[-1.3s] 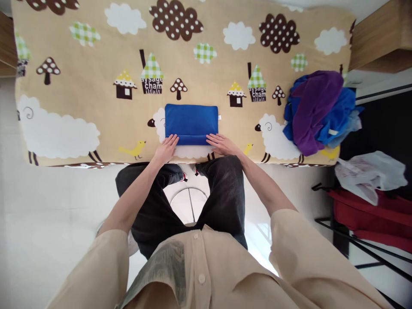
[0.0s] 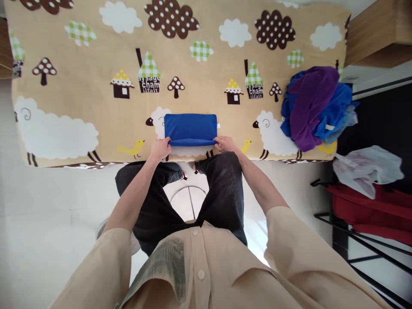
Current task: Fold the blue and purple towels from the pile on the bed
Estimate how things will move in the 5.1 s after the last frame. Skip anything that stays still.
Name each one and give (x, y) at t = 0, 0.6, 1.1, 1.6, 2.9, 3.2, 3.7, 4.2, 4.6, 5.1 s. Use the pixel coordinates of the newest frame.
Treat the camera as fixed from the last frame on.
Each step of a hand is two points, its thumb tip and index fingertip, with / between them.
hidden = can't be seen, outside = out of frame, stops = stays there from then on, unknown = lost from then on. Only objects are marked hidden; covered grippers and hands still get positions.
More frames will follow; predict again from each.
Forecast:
left hand: (167, 145)/(170, 141) (170, 142)/(170, 138) (170, 139)/(169, 138) (169, 140)/(167, 141) (169, 144)/(176, 134) (171, 134)/(168, 130) (168, 132)/(167, 133) (182, 144)/(182, 130) (178, 147)/(177, 145) (176, 129)/(172, 127)
right hand: (217, 144)/(212, 142) (215, 142)/(214, 138) (215, 137)/(214, 137) (215, 139)/(215, 140) (215, 144)/(209, 136) (215, 132)/(215, 131) (215, 131)/(216, 136) (208, 145)/(202, 135) (206, 135)/(207, 127) (205, 138)/(202, 130)

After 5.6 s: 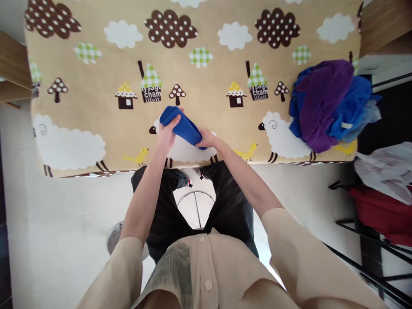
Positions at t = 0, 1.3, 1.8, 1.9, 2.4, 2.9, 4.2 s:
folded blue towel: (183, 126) (87, 136) (85, 136) (86, 136) (89, 130) (95, 116) (95, 116)
left hand: (178, 116)/(176, 112) (52, 145)/(40, 139) (46, 143)/(35, 136) (47, 143)/(35, 137) (46, 156)/outside (154, 208)/(160, 196) (166, 186)/(160, 176)

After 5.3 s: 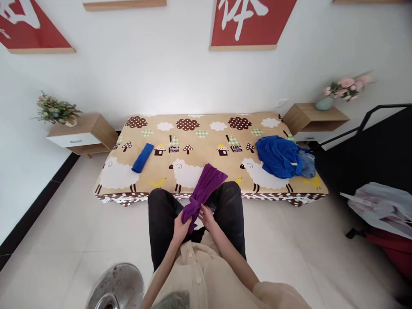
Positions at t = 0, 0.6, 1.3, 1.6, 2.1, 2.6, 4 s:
purple towel: (202, 192) (200, 198) (207, 189) (204, 200) (203, 197) (203, 185) (142, 165)
left hand: (191, 218)/(191, 212) (189, 225)/(191, 216) (205, 181)/(206, 178) (203, 181)/(204, 177) (203, 183)/(204, 182) (174, 176)/(175, 177) (72, 107)/(84, 113)

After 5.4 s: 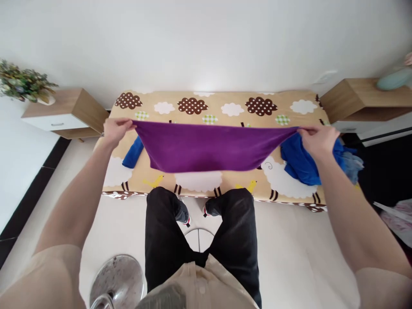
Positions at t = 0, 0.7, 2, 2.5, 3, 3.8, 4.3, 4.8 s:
purple towel: (206, 146) (206, 146) (201, 158) (198, 157) stops
left hand: (134, 122)/(132, 122) (150, 159)/(152, 159) (153, 178)/(156, 176) (187, 173)/(189, 164) stops
right hand: (300, 131)/(298, 132) (262, 161)/(260, 161) (250, 182)/(250, 183) (200, 171)/(198, 163) (244, 170)/(246, 161) (212, 157)/(213, 150) (230, 148)/(231, 143) (243, 132)/(246, 138)

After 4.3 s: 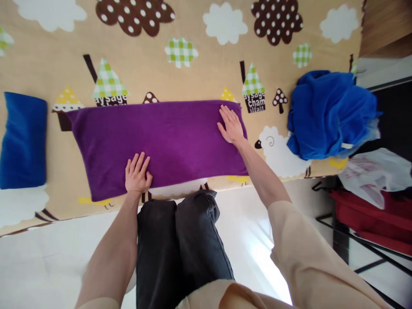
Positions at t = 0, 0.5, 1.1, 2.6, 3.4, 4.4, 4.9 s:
purple towel: (161, 145) (163, 144) (164, 144) (194, 142) (194, 142) (186, 142) (160, 144)
left hand: (149, 172)/(150, 155) (150, 173)/(150, 155) (151, 173)/(152, 156) (122, 174)/(111, 159) (89, 121)/(81, 110) (113, 142)/(99, 128) (116, 155)/(102, 135)
right hand: (219, 121)/(219, 108) (242, 87)/(242, 96) (230, 110)/(233, 101) (173, 169)/(168, 154) (174, 169)/(168, 153) (173, 167)/(168, 153) (209, 124)/(214, 109)

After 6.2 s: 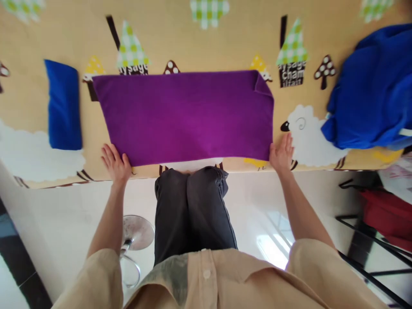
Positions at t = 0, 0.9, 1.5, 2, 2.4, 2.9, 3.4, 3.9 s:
purple towel: (188, 117) (179, 121) (188, 121) (180, 122) stops
left hand: (127, 155)/(113, 145) (143, 177)/(136, 166) (152, 177)/(146, 168) (196, 226)/(196, 208) (195, 194)/(199, 179) (184, 157)/(183, 144) (197, 166)/(196, 163) (193, 160)/(193, 160)
right hand: (272, 146)/(284, 135) (253, 94)/(256, 76) (251, 109)/(262, 94) (231, 222)/(236, 195) (243, 145)/(250, 129) (248, 88)/(257, 75) (219, 68)/(218, 64) (186, 77)/(188, 76)

